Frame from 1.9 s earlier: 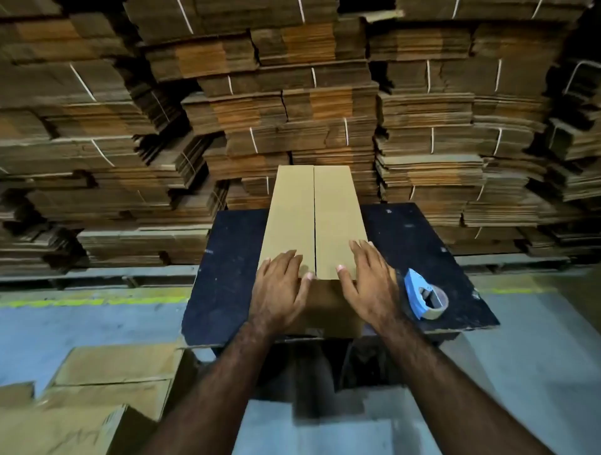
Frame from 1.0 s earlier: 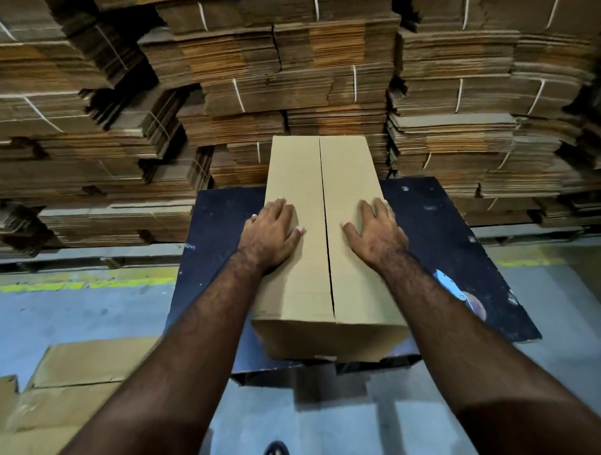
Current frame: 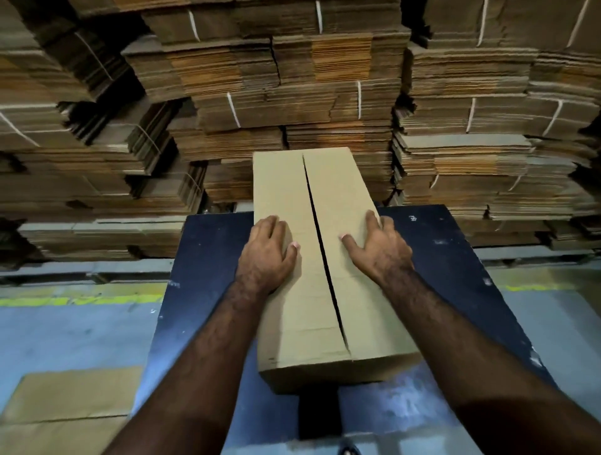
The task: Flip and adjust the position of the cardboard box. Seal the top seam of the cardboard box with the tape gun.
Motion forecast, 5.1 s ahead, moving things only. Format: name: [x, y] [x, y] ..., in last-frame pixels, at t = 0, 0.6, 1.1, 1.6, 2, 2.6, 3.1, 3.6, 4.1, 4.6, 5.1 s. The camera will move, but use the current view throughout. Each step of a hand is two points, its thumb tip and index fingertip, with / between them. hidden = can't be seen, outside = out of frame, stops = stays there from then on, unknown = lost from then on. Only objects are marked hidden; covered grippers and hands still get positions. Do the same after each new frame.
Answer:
long tan cardboard box: [324, 263] [294, 272] [320, 271] [309, 278] [311, 274] [307, 270] [299, 266] [303, 265] [302, 267] [324, 272] [324, 272]
blue tape gun: [472, 371] [472, 371] [472, 371] [472, 371] [472, 371] [472, 371] [472, 371] [472, 361] [530, 295] [403, 244] [234, 227]
left hand: [295, 242]/[282, 225] [270, 312]/[252, 275] [304, 313]/[277, 263] [263, 302]/[250, 268] [196, 268]/[197, 240] [198, 256]/[199, 230] [302, 264]/[278, 234] [398, 278]/[371, 248] [401, 278]/[375, 247] [338, 178]/[347, 203] [192, 173]/[205, 193]
right hand: [345, 233]/[372, 211] [297, 239]/[297, 210] [333, 272]/[329, 248] [313, 287]/[319, 257] [213, 275]/[224, 242] [366, 247]/[385, 223] [427, 247]/[444, 229] [460, 383]/[479, 366] [524, 308]/[527, 286] [405, 244]/[389, 237] [232, 255]/[240, 203]

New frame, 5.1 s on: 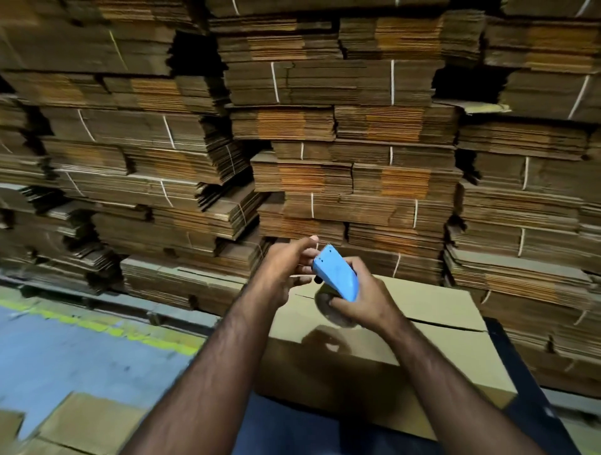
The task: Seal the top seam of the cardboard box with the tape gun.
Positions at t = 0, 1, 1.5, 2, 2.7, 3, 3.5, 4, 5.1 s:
long tan cardboard box: [380, 349] [380, 349] [380, 349] [380, 349] [368, 335] [371, 333] [374, 330] [369, 331] [365, 329]
blue tape gun: [336, 280] [364, 260] [369, 276] [321, 277] [311, 283] [314, 281] [315, 280] [341, 286] [398, 294]
left hand: [318, 242]/[321, 255] [335, 245]/[337, 246] [295, 259]/[293, 263] [268, 278]/[264, 281] [270, 277]/[269, 270] [272, 295]/[267, 270] [294, 295]/[284, 270] [291, 292]/[288, 271] [293, 278]/[278, 266]
right hand: [328, 300]/[338, 267] [353, 285]/[359, 241] [359, 294]/[351, 258] [314, 293]/[311, 263] [306, 297]/[306, 270] [311, 299]/[308, 270] [312, 294]/[308, 271] [334, 300]/[331, 278] [388, 303]/[384, 286]

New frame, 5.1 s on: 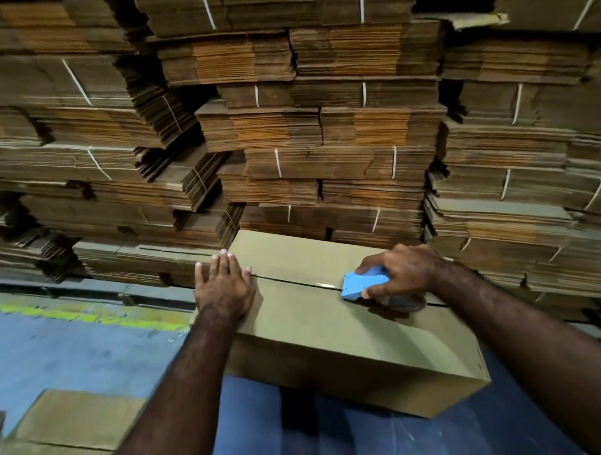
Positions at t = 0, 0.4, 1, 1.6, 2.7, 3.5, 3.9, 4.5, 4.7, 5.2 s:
long tan cardboard box: [338, 314] [329, 311] [325, 309] [316, 306] [316, 300] [318, 298] [320, 299] [311, 294] [316, 298] [313, 301]
blue tape gun: [371, 286] [407, 288] [488, 311] [489, 312] [542, 325] [554, 337] [558, 359] [513, 435] [503, 448] [503, 448]
left hand: [247, 268]/[230, 252] [257, 267]/[233, 254] [272, 272]/[238, 257] [479, 353]/[427, 293] [506, 371]/[466, 301] [503, 369]/[468, 302] [508, 373]/[482, 307] [514, 367]/[478, 322] [479, 331]/[472, 297] [449, 328]/[444, 296]
right hand: [361, 291]/[357, 266] [394, 292]/[387, 268] [471, 312]/[457, 285] [471, 313]/[459, 287] [533, 330]/[511, 299] [550, 349]/[530, 315] [540, 369]/[545, 338] [484, 419]/[485, 423] [509, 379]/[502, 370] [476, 307]/[469, 317]

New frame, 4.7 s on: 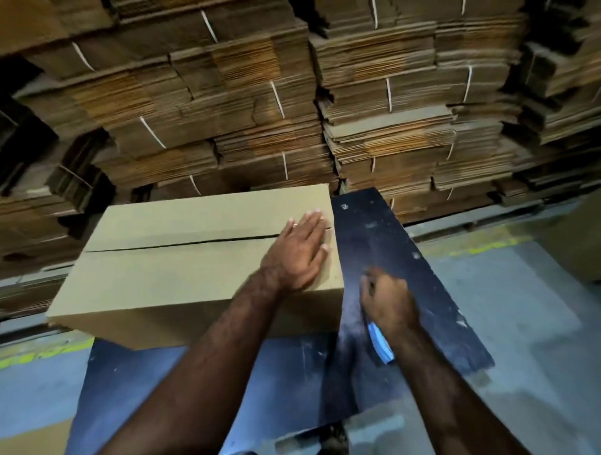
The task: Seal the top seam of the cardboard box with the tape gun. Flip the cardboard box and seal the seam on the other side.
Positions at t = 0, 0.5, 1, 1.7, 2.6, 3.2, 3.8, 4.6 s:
long tan cardboard box: [207, 263] [202, 267] [202, 267] [215, 259] [211, 265] [211, 267] [205, 261] [215, 248]
left hand: [326, 245]/[324, 215] [304, 251]/[302, 222] [215, 250]/[210, 223] [82, 260]/[87, 251] [90, 251]/[95, 258] [92, 252]/[96, 261] [87, 237]/[80, 245] [153, 250]/[147, 242]
right hand: [367, 278]/[366, 272] [332, 223]/[335, 234] [279, 235]/[311, 216] [90, 269]/[108, 241] [218, 256]/[235, 232] [294, 238]/[321, 217] [313, 205]/[347, 200] [240, 216]/[244, 198]

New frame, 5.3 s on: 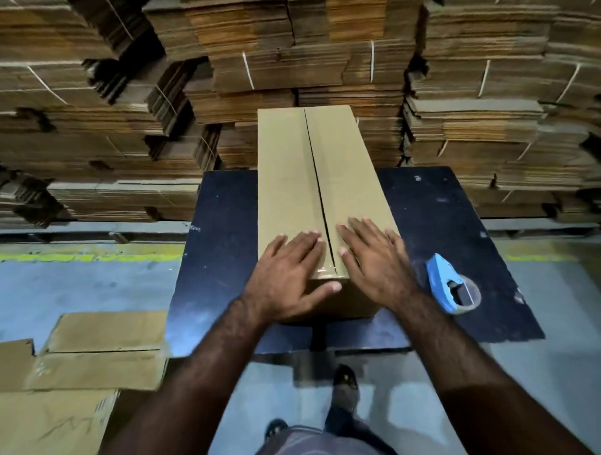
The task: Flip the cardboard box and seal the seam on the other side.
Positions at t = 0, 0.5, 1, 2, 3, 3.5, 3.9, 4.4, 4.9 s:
long tan cardboard box: [321, 206] [316, 192] [308, 189] [313, 208] stops
blue tape gun: [452, 284] [452, 284] [452, 277] [398, 224] [341, 234] [373, 203] [413, 175] [414, 153] [359, 213]
left hand: [335, 279]/[319, 242] [321, 251]/[313, 213] [329, 245]/[327, 218] [335, 174]/[345, 197] [336, 165]/[328, 184] [352, 164]/[351, 158] [388, 114]/[392, 125] [356, 116]/[353, 116] [257, 206]/[257, 206]
right hand: [345, 248]/[342, 222] [356, 212]/[358, 196] [433, 286]/[452, 268] [392, 226]/[377, 208] [324, 262]/[338, 208] [348, 241]/[371, 176] [375, 210]/[410, 143] [393, 185]/[407, 129] [359, 237]/[346, 188]

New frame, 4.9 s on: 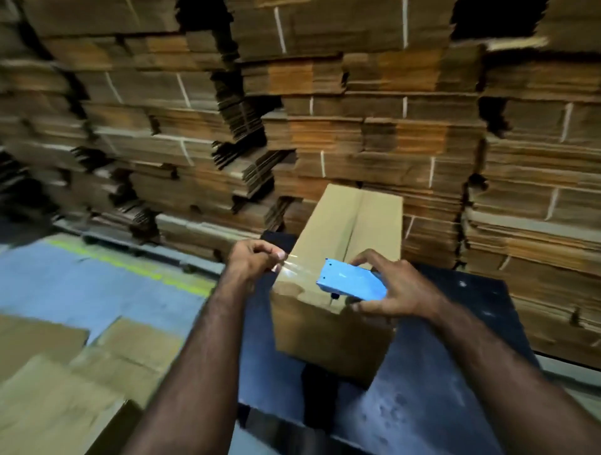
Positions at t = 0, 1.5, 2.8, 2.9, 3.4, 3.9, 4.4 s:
blue tape gun: [352, 283] [292, 291] [327, 294] [326, 298] [340, 296] [356, 303] [382, 317]
left hand: [283, 260]/[281, 260] [256, 278]/[257, 278] [254, 313]/[275, 283] [263, 308]/[277, 280] [280, 317]/[299, 290] [317, 322]/[330, 297] [315, 313]/[330, 297]
right hand: [352, 306]/[353, 264] [284, 303]/[295, 275] [318, 306]/[324, 273] [316, 310]/[323, 276] [332, 307]/[337, 272] [336, 312]/[353, 282] [365, 320]/[374, 290]

